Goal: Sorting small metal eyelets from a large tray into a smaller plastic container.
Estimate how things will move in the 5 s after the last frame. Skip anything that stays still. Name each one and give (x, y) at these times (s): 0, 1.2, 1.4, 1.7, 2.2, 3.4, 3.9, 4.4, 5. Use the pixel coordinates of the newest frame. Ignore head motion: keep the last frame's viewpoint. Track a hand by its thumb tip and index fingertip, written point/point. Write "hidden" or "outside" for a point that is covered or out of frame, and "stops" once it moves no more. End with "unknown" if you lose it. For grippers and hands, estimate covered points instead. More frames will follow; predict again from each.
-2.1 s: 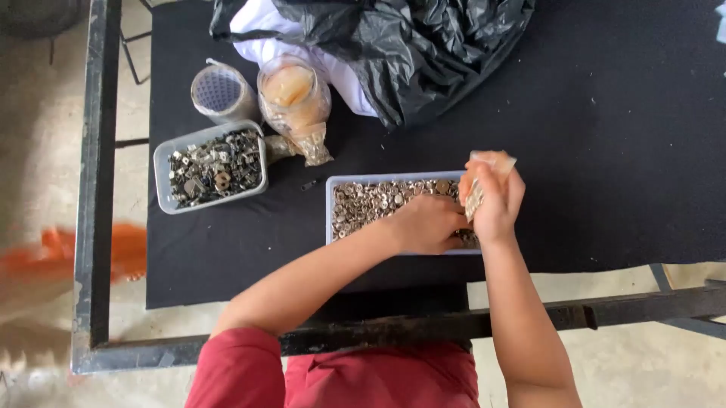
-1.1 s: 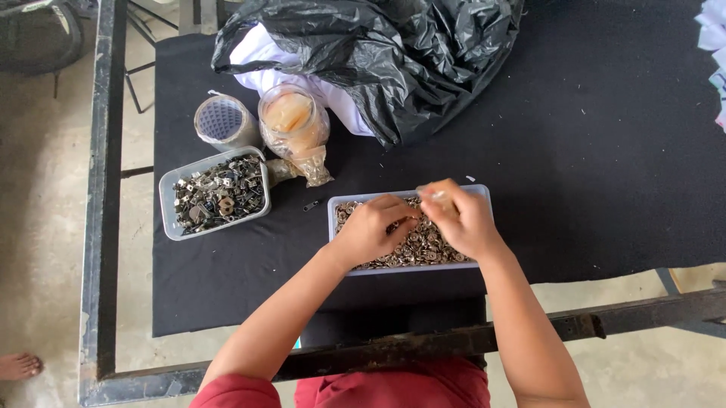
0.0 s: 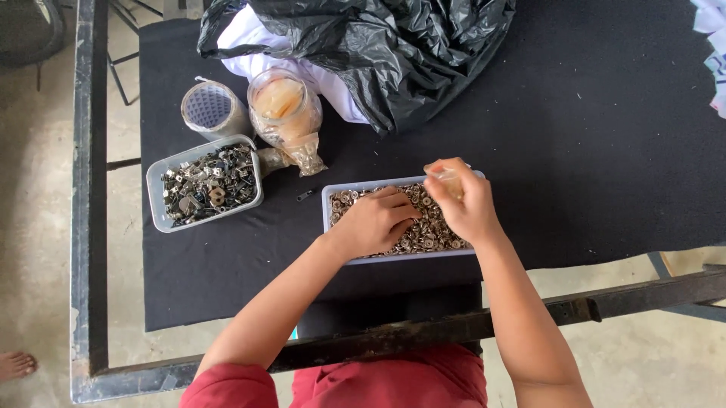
small clear plastic bag: (448, 181) (433, 201) (437, 198) (438, 198) (435, 201) (434, 204) (427, 224) (430, 221) (414, 218)
left hand: (412, 221)/(417, 218) (411, 210)/(417, 190) (408, 210)/(414, 191) (409, 213)/(410, 196) (412, 215)/(412, 206) (406, 210)/(411, 203) (397, 195)/(400, 190) (398, 230)/(403, 216) (384, 216)/(390, 214)
right hand: (427, 182)/(428, 175) (407, 199)/(408, 205) (413, 203)/(420, 198) (417, 201)/(419, 198) (417, 203)/(414, 198) (413, 210)/(409, 204) (402, 227)/(405, 227) (404, 223)/(402, 218) (390, 219)/(386, 213)

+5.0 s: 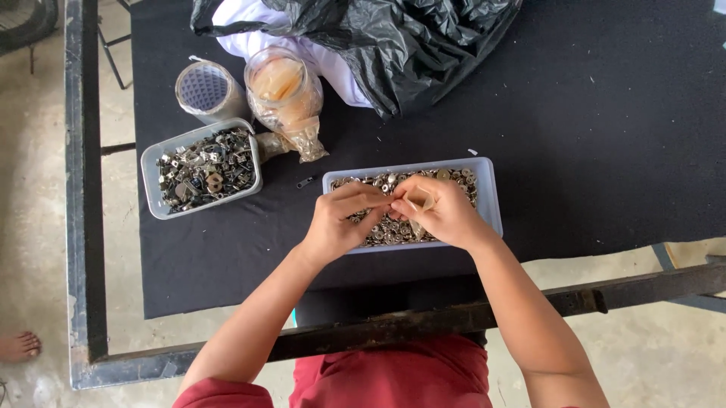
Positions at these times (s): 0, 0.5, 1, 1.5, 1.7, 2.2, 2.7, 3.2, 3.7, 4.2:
small clear plastic bag: (419, 206) (415, 208) (421, 209) (420, 210) (429, 201) (401, 208) (400, 209) (404, 190) (361, 193) (354, 190)
left hand: (388, 204)/(394, 201) (387, 206)/(391, 196) (387, 213)/(390, 202) (378, 209)/(382, 204) (373, 195)/(380, 192) (385, 210)/(384, 206) (401, 228)/(398, 219) (389, 206)/(387, 185) (360, 186)/(374, 187) (357, 190)/(366, 195)
right hand: (393, 207)/(390, 201) (393, 205)/(386, 200) (394, 208)/(387, 204) (394, 206)/(385, 204) (404, 189)/(397, 188) (387, 207)/(394, 205) (389, 217)/(394, 198) (397, 208)/(414, 180) (401, 198)/(398, 180) (415, 212)/(401, 206)

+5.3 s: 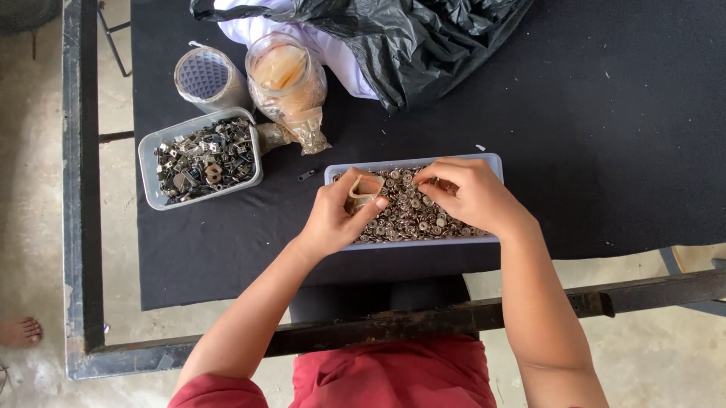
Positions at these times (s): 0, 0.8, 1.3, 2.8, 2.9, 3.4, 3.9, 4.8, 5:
small clear plastic bag: (364, 193) (366, 194) (371, 196) (371, 208) (374, 209) (376, 200) (370, 192) (378, 195) (379, 196)
left hand: (384, 199)/(377, 191) (387, 203)/(378, 193) (392, 206)/(380, 197) (393, 209)/(373, 213) (391, 214)/(375, 210) (395, 215)/(375, 206) (386, 199)/(380, 192) (390, 205)/(379, 196) (388, 207)/(383, 193)
right hand: (424, 188)/(415, 183) (409, 194)/(399, 187) (402, 196)/(392, 190) (401, 191)/(390, 188) (408, 186)/(400, 179) (394, 198)/(389, 190) (418, 183)/(397, 181) (411, 187)/(413, 174) (397, 192)/(392, 178)

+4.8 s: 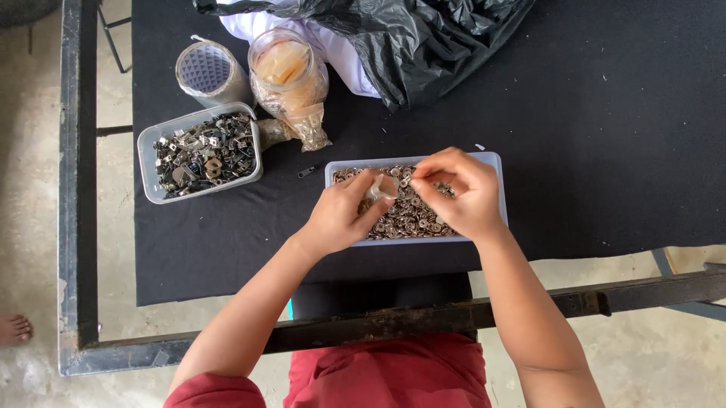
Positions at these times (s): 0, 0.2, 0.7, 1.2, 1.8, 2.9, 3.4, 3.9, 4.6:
right hand: (412, 183)/(415, 170) (399, 187)/(394, 174) (425, 199)/(435, 177) (467, 184)/(459, 124) (466, 201)/(441, 192) (400, 192)/(394, 187) (408, 191)/(403, 184) (409, 182)/(401, 180) (401, 188)/(403, 184)

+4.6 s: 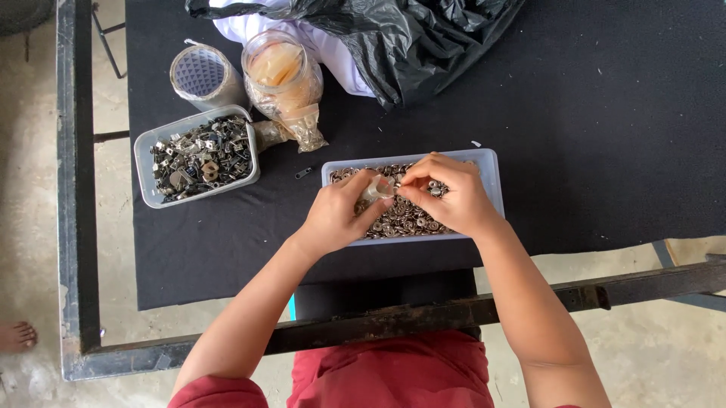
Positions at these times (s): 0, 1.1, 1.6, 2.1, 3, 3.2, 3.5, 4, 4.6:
small metal eyelet: hidden hidden hidden hidden (403, 178) (402, 186) (387, 197) hidden hidden
right hand: (398, 187)/(399, 182) (407, 171)/(408, 173) (388, 205)/(386, 199) (400, 186)/(390, 178) (412, 179)/(403, 173) (408, 188)/(401, 178) (395, 200)/(386, 197) (396, 182)/(401, 178) (390, 196)/(385, 190)

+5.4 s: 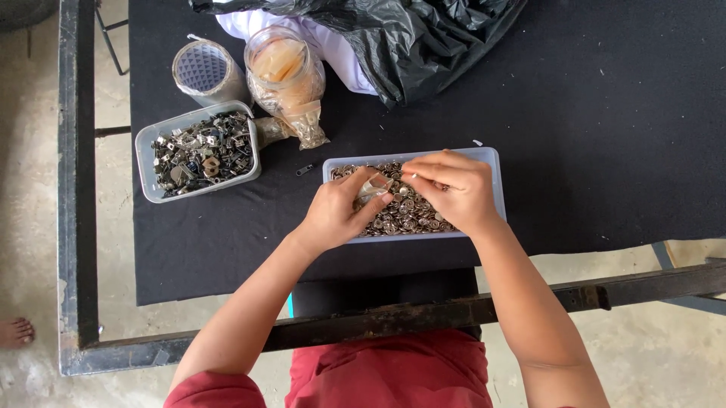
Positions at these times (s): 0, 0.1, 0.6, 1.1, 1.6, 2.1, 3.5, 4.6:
small clear plastic bag: (372, 190) (372, 191) (378, 197) (360, 181) (359, 186) (362, 198) (367, 201) (371, 197)
small metal eyelet: (413, 176) (412, 166) (392, 195) hidden hidden hidden hidden hidden
left hand: (388, 199)/(381, 184) (388, 199)/(381, 184) (393, 208)/(388, 193) (369, 180)/(378, 178) (371, 195)/(355, 129) (377, 200)/(380, 198) (385, 198)/(385, 195) (388, 203)/(380, 152)
right hand: (408, 173)/(401, 169) (412, 166)/(402, 158) (397, 195)/(394, 193) (383, 199)/(383, 190) (383, 213)/(387, 206) (377, 218)/(385, 202) (402, 180)/(394, 178) (406, 180)/(411, 177)

